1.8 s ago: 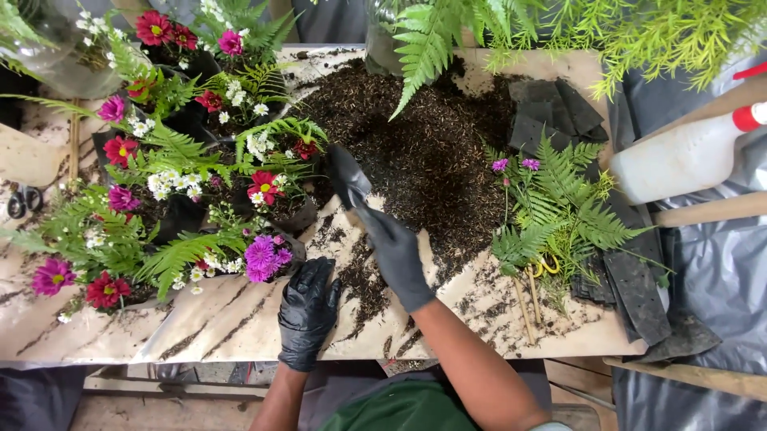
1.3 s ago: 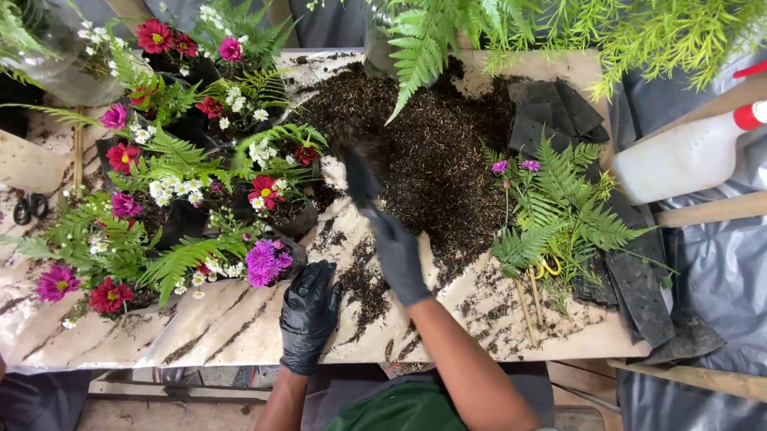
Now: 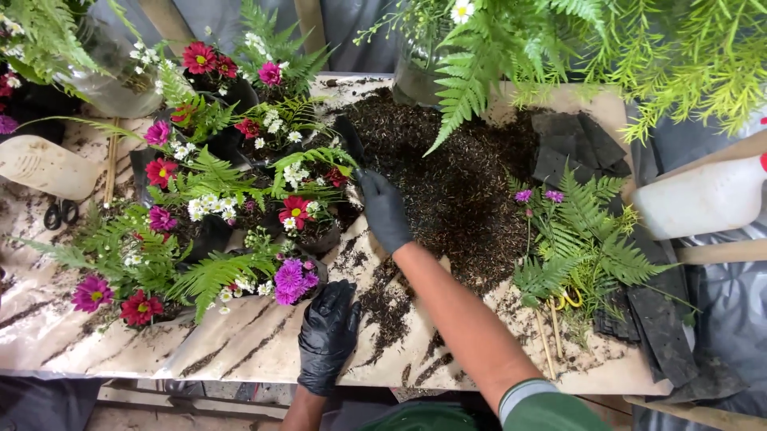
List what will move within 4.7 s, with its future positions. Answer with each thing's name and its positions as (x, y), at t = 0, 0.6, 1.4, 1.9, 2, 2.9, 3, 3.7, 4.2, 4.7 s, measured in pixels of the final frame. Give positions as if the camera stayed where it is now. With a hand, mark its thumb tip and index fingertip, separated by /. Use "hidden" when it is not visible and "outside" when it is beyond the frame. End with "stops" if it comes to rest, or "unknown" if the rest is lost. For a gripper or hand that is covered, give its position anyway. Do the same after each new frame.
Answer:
small black garden trowel: (352, 146) (415, 174) (423, 165) (432, 198) (442, 213) (404, 249) stops
potted dark red flower with fern: (328, 192) (328, 192) (328, 192) (328, 192) (328, 192) (328, 190) (328, 191) (335, 137) (337, 134) (339, 130)
right hand: (365, 178)/(353, 178) (402, 215)/(390, 204) (402, 197)/(387, 204) (411, 240)/(409, 222) (422, 255)/(428, 230) (365, 194)/(350, 168) (362, 189)/(344, 170) (318, 156)/(346, 143) (332, 161)/(348, 120) (336, 254)/(326, 193)

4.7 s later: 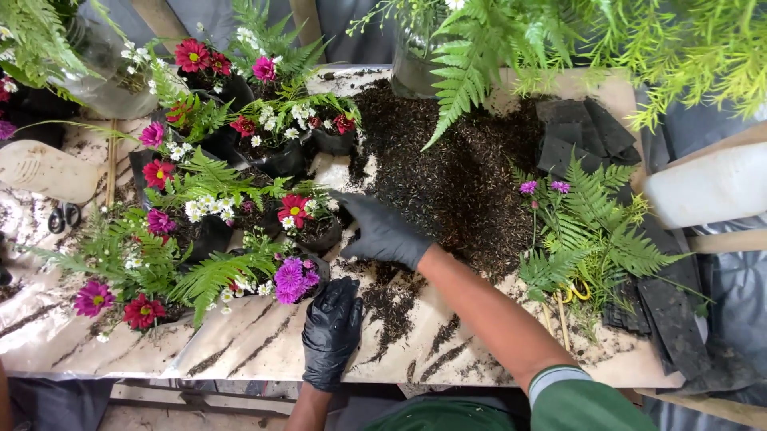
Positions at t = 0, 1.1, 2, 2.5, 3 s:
potted red daisy with white blossoms: (312, 221) (324, 162) stops
potted purple chrysanthemum: (302, 278) (302, 278) (303, 277) (327, 210) (322, 205)
left hand: (355, 299)/(355, 282) (354, 298)/(356, 281) (381, 318)/(367, 316) (371, 311)/(366, 298) (371, 312)/(367, 298)
right hand: (337, 254)/(325, 191) (322, 195)/(343, 176) (300, 304)/(297, 253) (311, 235)/(328, 192) (318, 233)/(330, 183)

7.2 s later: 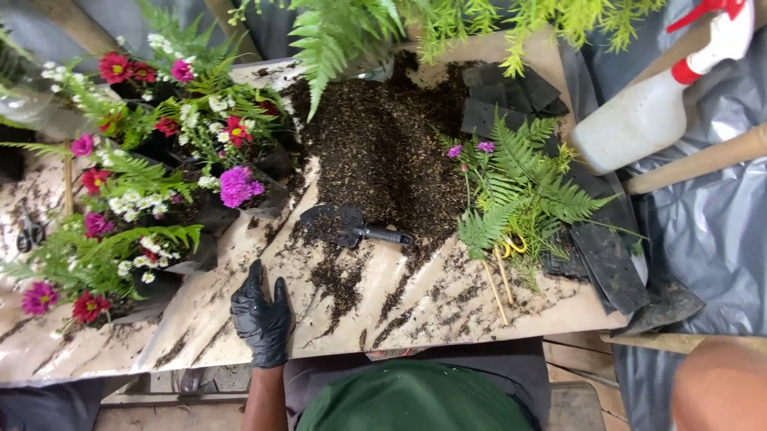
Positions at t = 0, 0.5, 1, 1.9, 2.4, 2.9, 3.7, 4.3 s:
small black garden trowel: (352, 229) (358, 228) (376, 210) (319, 286) (384, 239) (439, 233) (392, 209) (407, 243)
right hand: outside/(398, 360) (394, 248)/(388, 227) (395, 256)/(400, 237) (349, 308)/(349, 289) (422, 270)/(423, 252) (466, 270)/(461, 248) (412, 237)/(416, 217) (429, 271)/(428, 255)

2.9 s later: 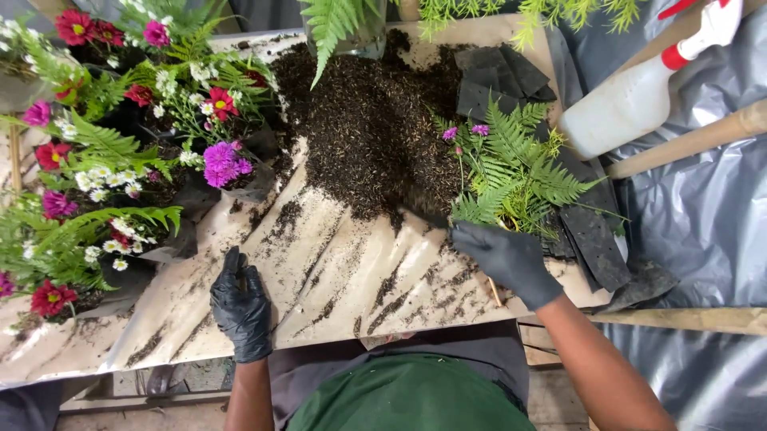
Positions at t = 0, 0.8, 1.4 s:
small black garden trowel: (429, 213) (380, 190) (397, 224)
right hand: (456, 250)/(451, 228) (402, 218)/(405, 197) (420, 252)/(419, 235)

